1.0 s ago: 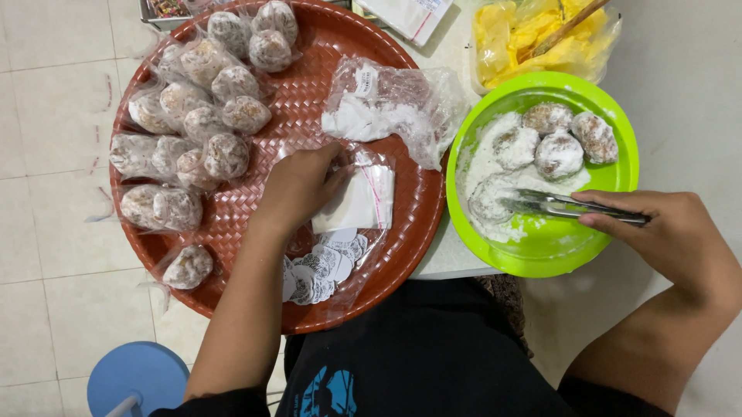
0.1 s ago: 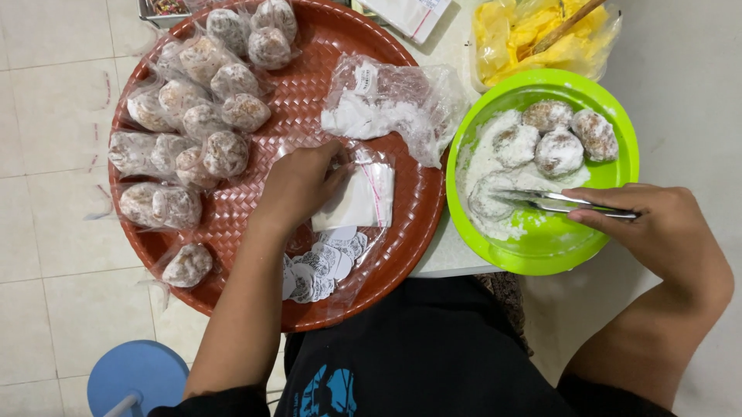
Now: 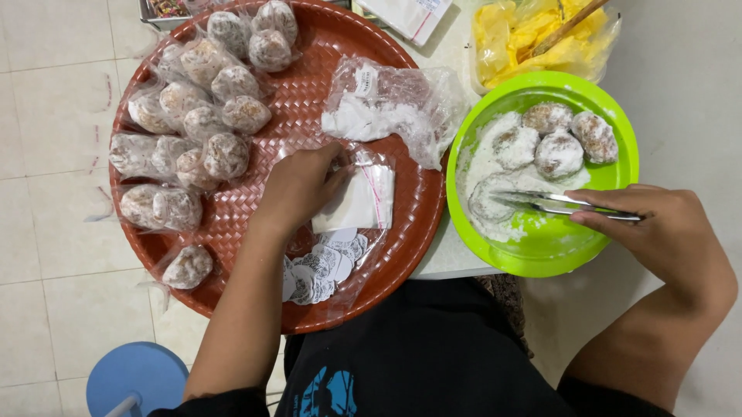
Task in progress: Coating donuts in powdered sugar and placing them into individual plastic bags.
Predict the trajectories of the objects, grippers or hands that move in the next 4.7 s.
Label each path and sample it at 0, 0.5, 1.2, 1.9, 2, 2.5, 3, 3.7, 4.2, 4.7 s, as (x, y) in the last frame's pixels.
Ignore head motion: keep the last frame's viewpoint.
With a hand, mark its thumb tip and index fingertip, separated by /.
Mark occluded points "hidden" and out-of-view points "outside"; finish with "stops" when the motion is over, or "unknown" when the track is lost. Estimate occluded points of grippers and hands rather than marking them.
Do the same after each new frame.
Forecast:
metal tongs: (562, 205) (564, 193) (550, 206) (551, 207) (550, 209) (579, 211) (585, 222) (577, 203) (564, 204) (568, 208)
right hand: (579, 222)/(574, 196) (577, 208)/(577, 183) (566, 219)/(562, 198) (565, 220)/(560, 199) (565, 220)/(560, 200) (595, 225)/(593, 201) (600, 248)/(608, 203) (589, 217)/(587, 192) (581, 219)/(579, 194) (584, 222)/(577, 200)

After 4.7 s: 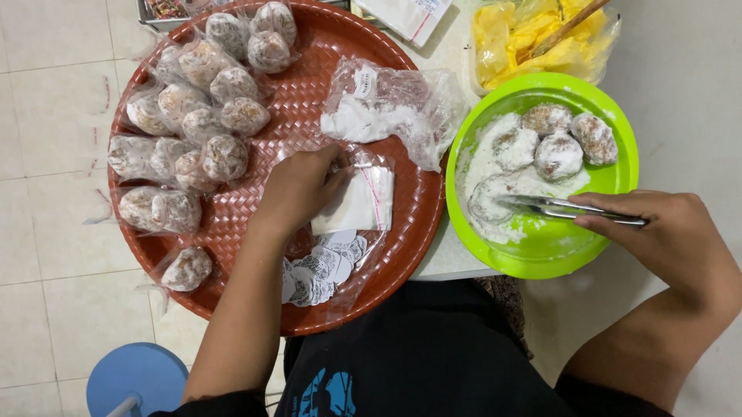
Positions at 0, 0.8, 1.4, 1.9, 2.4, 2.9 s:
metal tongs: (567, 210) (573, 194) (582, 209) (571, 215) (561, 212) (560, 202)
right hand: (583, 224)/(576, 201) (587, 211)/(585, 182) (597, 229)/(599, 188) (583, 232)/(573, 202) (570, 225)/(563, 202) (569, 215)/(565, 190)

